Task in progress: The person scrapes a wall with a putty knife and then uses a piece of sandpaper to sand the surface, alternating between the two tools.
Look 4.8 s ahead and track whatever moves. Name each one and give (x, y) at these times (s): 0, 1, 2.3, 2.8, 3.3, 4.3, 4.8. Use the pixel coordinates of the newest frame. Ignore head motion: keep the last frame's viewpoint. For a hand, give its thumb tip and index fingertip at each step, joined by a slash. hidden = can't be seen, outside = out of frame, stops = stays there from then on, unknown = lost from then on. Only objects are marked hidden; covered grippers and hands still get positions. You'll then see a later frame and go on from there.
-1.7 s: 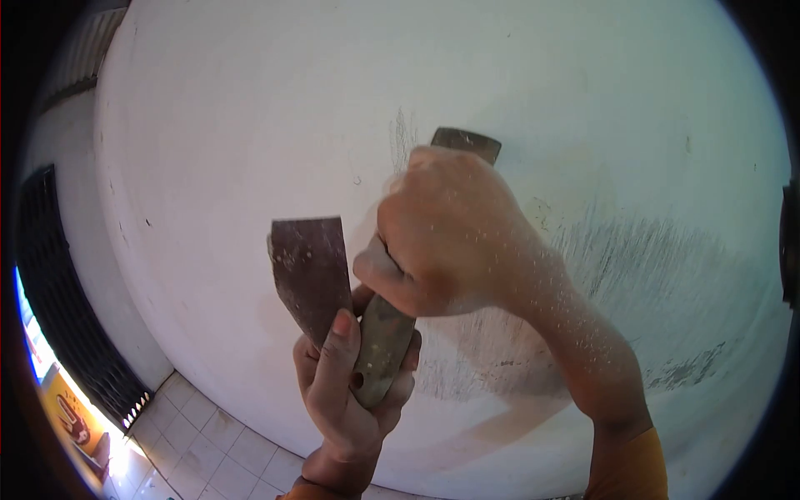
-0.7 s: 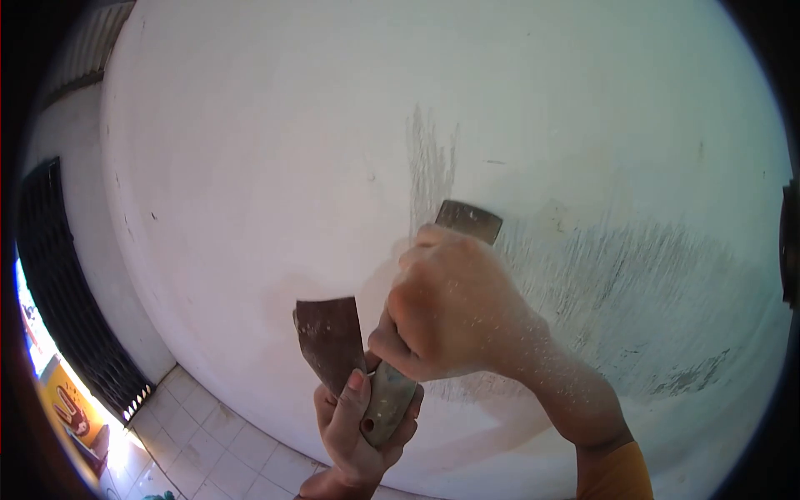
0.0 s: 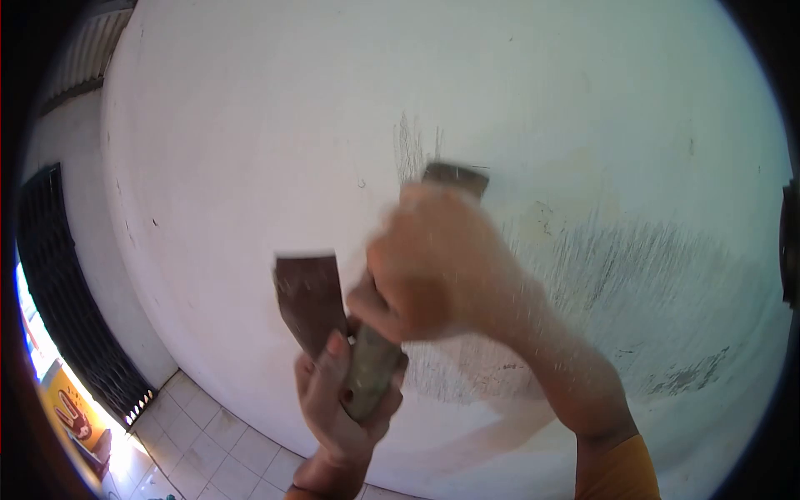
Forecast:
green-handled putty knife: (406, 294) (390, 273) (410, 344) (422, 321) (433, 299) (423, 300) (417, 322)
rusty brown scraper: (314, 315) (299, 283) (341, 364) (341, 339) (344, 316) (335, 312) (332, 343)
left hand: (350, 377)/(366, 326) (306, 311)/(348, 302) (365, 389)/(390, 386) (369, 375)/(399, 371) (368, 346)/(404, 335) (365, 360)/(402, 349) (356, 359)/(388, 340)
right hand: (372, 281)/(422, 279) (355, 260)/(407, 266) (382, 341)/(419, 337) (397, 313)/(437, 314) (403, 285)/(448, 287) (405, 294)/(446, 295) (391, 314)/(432, 314)

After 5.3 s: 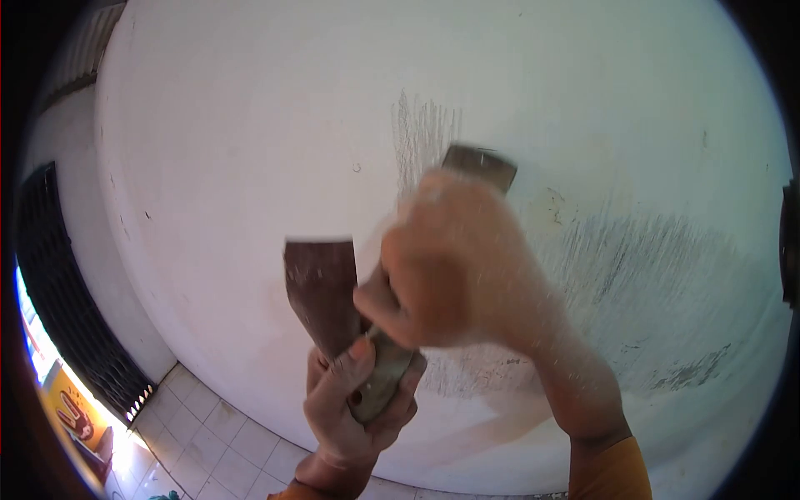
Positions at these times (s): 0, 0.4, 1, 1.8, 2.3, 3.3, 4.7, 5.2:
green-handled putty knife: (420, 285) (416, 314) (415, 310) (435, 331) (452, 328) (432, 319) (445, 314) (452, 304)
rusty brown scraper: (325, 304) (321, 331) (324, 335) (334, 343) (354, 353) (338, 350) (341, 337) (355, 329)
left hand: (342, 337)/(389, 326) (346, 361)/(385, 349) (336, 359)/(377, 336) (384, 391)/(418, 365) (400, 390)/(425, 355) (377, 390)/(405, 367) (379, 383)/(411, 347) (375, 368)/(425, 338)
right hand: (391, 273)/(442, 282) (384, 300)/(438, 305) (372, 295)/(422, 296) (408, 317)/(454, 309) (427, 314)/(462, 312) (401, 328)/(441, 323) (409, 306)/(459, 304) (404, 291)/(460, 293)

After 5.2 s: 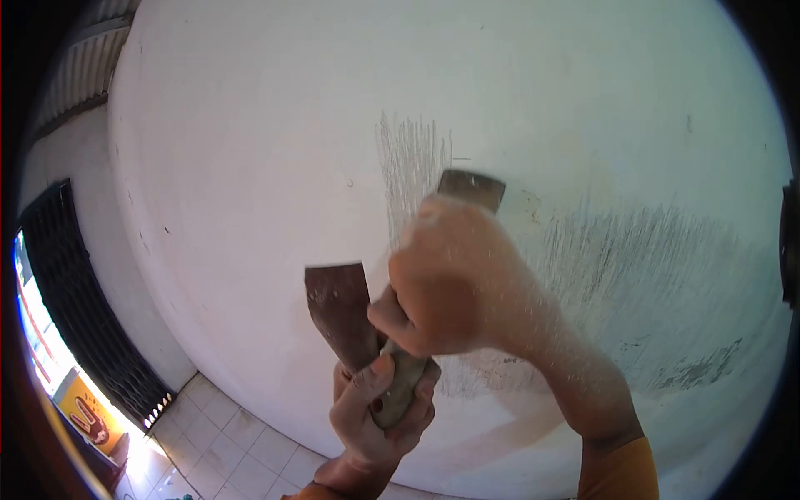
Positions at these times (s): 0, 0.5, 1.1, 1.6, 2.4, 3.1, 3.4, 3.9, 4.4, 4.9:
green-handled putty knife: (428, 300) (413, 278) (410, 266) (443, 340) (448, 300) (447, 301) (440, 320) (427, 311) (434, 319) (431, 308)
rusty brown scraper: (342, 321) (322, 291) (321, 278) (368, 370) (356, 319) (361, 327) (356, 349) (341, 320) (343, 333) (343, 326)
left hand: (359, 355)/(406, 331) (346, 337)/(389, 308) (340, 327)/(387, 313) (404, 403)/(424, 398) (401, 360)/(440, 341) (399, 366)/(431, 349) (390, 381)/(417, 355) (372, 365)/(404, 358) (368, 373)/(389, 345) (371, 359)/(405, 333)
right hand: (384, 289)/(435, 290) (380, 274)/(428, 273) (388, 257)/(432, 257) (415, 361)/(446, 350) (422, 312)/(449, 308) (411, 307)/(447, 295) (410, 328)/(444, 320) (407, 313)/(443, 310) (414, 312)/(441, 309) (415, 301)/(447, 302)

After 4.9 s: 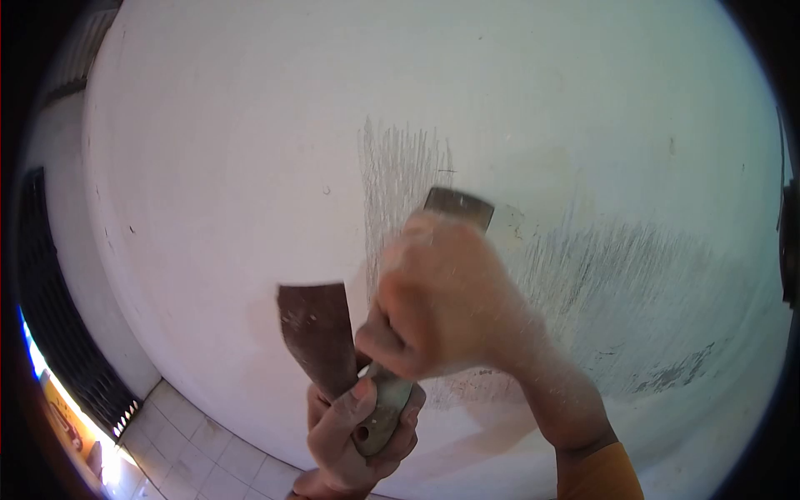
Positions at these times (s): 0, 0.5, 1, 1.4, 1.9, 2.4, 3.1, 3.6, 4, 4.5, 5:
green-handled putty knife: (412, 324) (415, 327) (413, 430) (413, 483) (406, 454) (431, 359) (440, 367) (445, 362) (448, 365) (435, 370) (423, 336)
rusty brown scraper: (321, 344) (328, 350) (367, 453) (380, 487) (354, 458) (350, 366) (361, 393) (366, 382) (368, 385) (358, 393) (337, 347)
left hand: (353, 379)/(385, 349) (362, 376)/(394, 354) (388, 463)/(396, 454) outside (370, 476)/(392, 458) (381, 402)/(415, 365) (403, 418)/(424, 381) (404, 417)/(431, 386) (407, 418)/(436, 369) (393, 421)/(420, 375) (372, 389)/(408, 336)
right hand: (394, 317)/(428, 317) (391, 325)/(419, 317) (389, 445)/(403, 434) (396, 487)/(417, 487) (379, 454)/(404, 445) (416, 342)/(433, 329) (414, 362)/(435, 351) (421, 357)/(438, 337) (424, 361)/(436, 341) (418, 354)/(432, 346) (402, 317)/(434, 310)

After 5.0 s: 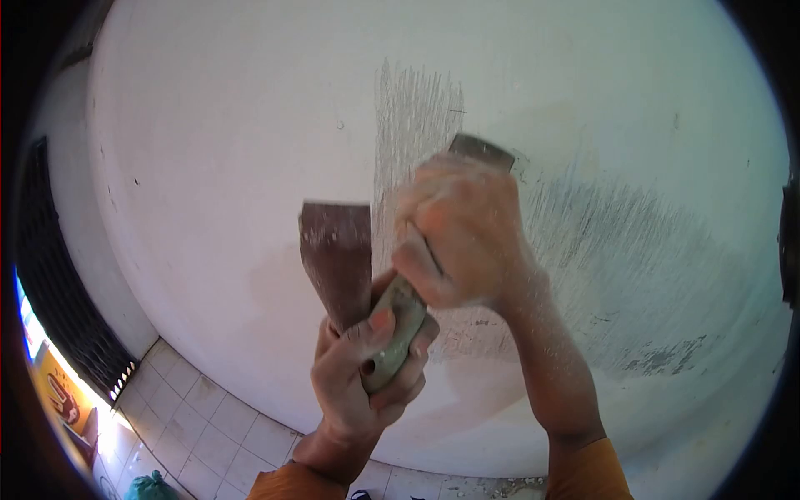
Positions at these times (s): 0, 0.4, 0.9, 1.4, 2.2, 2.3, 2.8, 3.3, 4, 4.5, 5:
green-handled putty knife: (426, 265) (439, 285) (456, 250) (456, 262) (439, 289) (442, 270) (429, 300) (431, 272) (435, 277) (415, 269) (442, 255)
rusty brown scraper: (340, 270) (357, 291) (368, 246) (364, 263) (359, 302) (356, 265) (353, 308) (344, 270) (350, 284) (325, 252) (347, 254)
left hand: (372, 311)/(410, 267) (394, 328)/(433, 290) (407, 294)/(449, 251) (410, 309)/(449, 265) (401, 336)/(432, 293) (396, 315)/(430, 270) (389, 338)/(428, 307) (379, 314)/(424, 281) (390, 321)/(427, 297) (351, 311)/(421, 264) (391, 315)/(430, 257)
right hand: (406, 245)/(438, 242) (426, 266)/(442, 256) (439, 221)/(465, 217) (437, 233)/(463, 224) (426, 269)/(435, 261) (429, 237)/(441, 230) (410, 278)/(425, 265) (412, 249)/(435, 243) (408, 261)/(427, 251) (412, 232)/(438, 231) (424, 212)/(443, 210)

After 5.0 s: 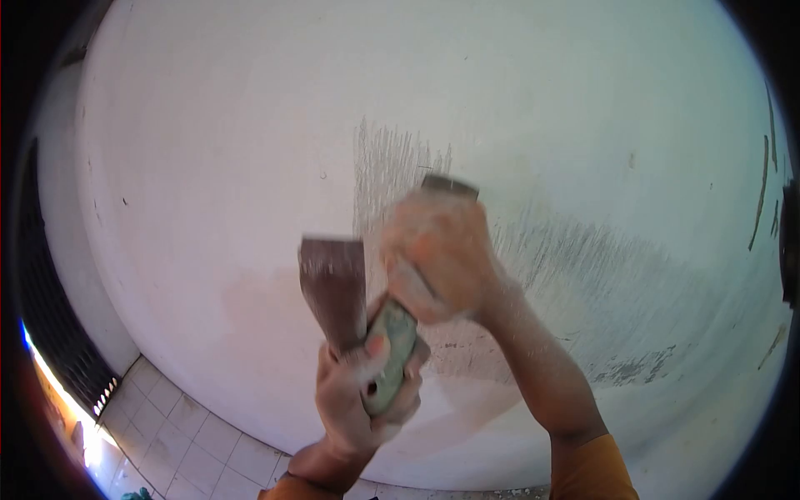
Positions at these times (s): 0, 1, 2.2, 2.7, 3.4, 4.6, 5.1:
green-handled putty knife: (411, 296) (408, 284) hidden (422, 494) (395, 373) (435, 332) (435, 327)
rusty brown scraper: (335, 296) (336, 291) hidden (396, 491) (338, 386) (362, 345) (357, 342)
left hand: (372, 345)/(402, 296) (372, 319)/(407, 289) outside outside (357, 402)/(390, 383) (399, 369)/(422, 337) (397, 361)/(421, 333)
right hand: (396, 262)/(412, 258) (397, 254)/(414, 250) outside (413, 492)/(428, 485) (392, 376)/(402, 361) (426, 322)/(442, 313) (426, 323)/(445, 311)

